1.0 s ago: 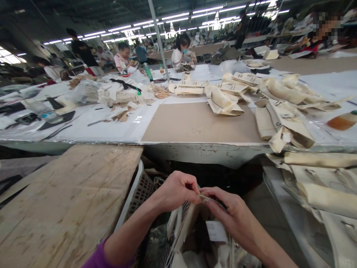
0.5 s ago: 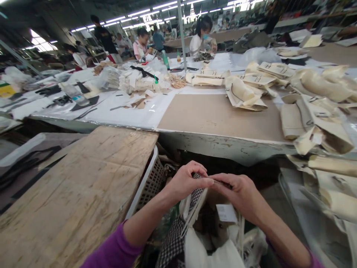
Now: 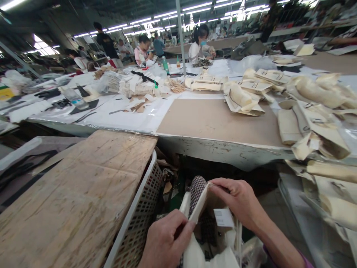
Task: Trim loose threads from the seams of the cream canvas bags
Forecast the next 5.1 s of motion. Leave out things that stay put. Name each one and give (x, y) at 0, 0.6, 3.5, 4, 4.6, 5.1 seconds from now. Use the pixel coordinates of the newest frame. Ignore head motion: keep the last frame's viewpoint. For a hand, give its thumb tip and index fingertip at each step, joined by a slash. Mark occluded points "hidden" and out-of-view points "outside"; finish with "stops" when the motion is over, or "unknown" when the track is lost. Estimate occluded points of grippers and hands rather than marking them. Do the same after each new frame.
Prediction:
cream canvas bag with white inner label: (212, 232) (216, 225) (208, 222) (218, 234) (215, 227) (223, 224)
left hand: (191, 222)/(188, 239) (203, 206)/(203, 214) (209, 183)/(212, 188) (194, 193)/(192, 206) (198, 206)/(203, 200) (213, 197)/(214, 206)
right hand: (211, 186)/(205, 187) (213, 191)/(208, 193) (235, 231)/(223, 217) (247, 245)/(255, 263) (233, 223)/(221, 203) (233, 216)/(230, 203)

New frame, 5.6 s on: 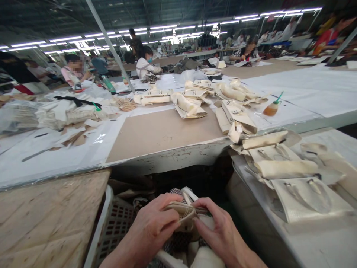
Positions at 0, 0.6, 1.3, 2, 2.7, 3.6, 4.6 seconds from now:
cream canvas bag with white inner label: (189, 238) (185, 233) (184, 227) (183, 227) (191, 235) (189, 231) (183, 239)
left hand: (176, 220)/(177, 232) (171, 213)/(177, 220) (178, 202)/(181, 206) (176, 200)/(177, 206) (178, 205)/(178, 211) (174, 209)/(177, 218) (167, 227)/(167, 225)
right hand: (199, 222)/(193, 211) (199, 217)/(197, 220) (198, 207)/(191, 196) (190, 206)/(185, 203) (193, 212)/(186, 224) (183, 209)/(178, 214) (178, 217)/(173, 220)

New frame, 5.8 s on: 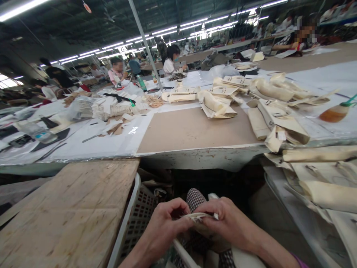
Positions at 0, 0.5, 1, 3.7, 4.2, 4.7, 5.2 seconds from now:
cream canvas bag with white inner label: (205, 242) (204, 248) (204, 248) (172, 216) (187, 230) (201, 242) (201, 250)
left hand: (195, 220)/(192, 222) (195, 228)/(189, 228) (192, 221)/(191, 223) (151, 255)/(151, 247) unknown
right hand: (203, 221)/(196, 226) (195, 220)/(202, 240) (205, 223)/(203, 236) unknown

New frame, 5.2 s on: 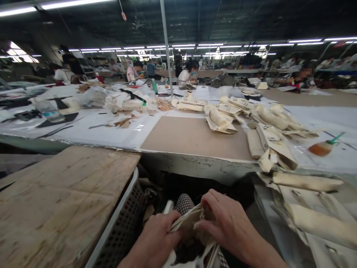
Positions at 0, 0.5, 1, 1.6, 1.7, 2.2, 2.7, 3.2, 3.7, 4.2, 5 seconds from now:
cream canvas bag with white inner label: (192, 240) (198, 243) (206, 246) (199, 223) (196, 222) (194, 225) (193, 226) (194, 224) (196, 220) (196, 222) (199, 223)
left hand: (178, 231)/(183, 235) (176, 237)/(178, 234) (204, 218)/(215, 222) (188, 200)/(195, 200) (187, 200)/(193, 201) (187, 202)/(191, 202) (188, 202)/(191, 202) (190, 201)/(192, 201) (194, 201)/(197, 203) (198, 201)/(202, 206) (195, 204)/(196, 210)
right hand: (203, 226)/(204, 214) (219, 224)/(219, 232) (220, 227)/(218, 231) (211, 205)/(205, 207) (209, 206)/(203, 207) (203, 208)/(196, 201) (200, 211)/(196, 206) (202, 207)/(202, 209) (205, 203)/(202, 204) (205, 202)/(204, 206) (204, 204)/(203, 209)

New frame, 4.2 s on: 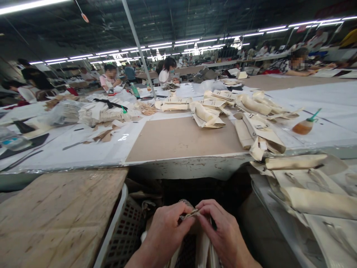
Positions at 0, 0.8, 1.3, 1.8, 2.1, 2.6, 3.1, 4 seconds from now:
cream canvas bag with white inner label: (192, 242) (196, 242) (200, 245) (199, 247) (194, 256) (194, 260) (186, 264) outside
left hand: (192, 216)/(198, 219) (190, 218)/(192, 226) (192, 219)/(194, 226) (197, 218)/(199, 228) (198, 217)/(197, 225) (181, 266)/(180, 252) (166, 263)/(170, 253) (168, 248)/outside
right hand: (200, 214)/(199, 220) (199, 217)/(199, 223) (206, 221)/(207, 209) (206, 221)/(200, 220) (202, 226)/(192, 212) (196, 219)/(189, 221) (194, 210)/(189, 210) (197, 217)/(191, 215)

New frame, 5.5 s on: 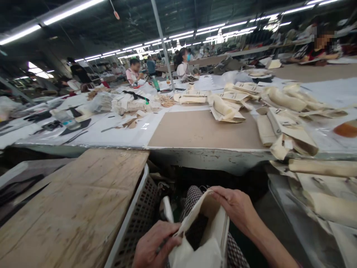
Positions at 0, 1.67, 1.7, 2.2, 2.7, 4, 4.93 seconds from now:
cream canvas bag with white inner label: (201, 234) (208, 228) (207, 228) (200, 222) (207, 232) (203, 217) (201, 215)
left hand: (179, 240)/(184, 230) (208, 201)/(211, 200) (206, 199)/(211, 196) (195, 185)/(201, 191) (178, 204)/(181, 210) (192, 191)/(193, 198) (192, 188)/(193, 195)
right hand: (214, 193)/(207, 194) (214, 198)/(206, 198) (216, 195)/(208, 195) outside/(200, 266) (239, 237)/(247, 256) (217, 204)/(214, 207) (214, 198)/(213, 204)

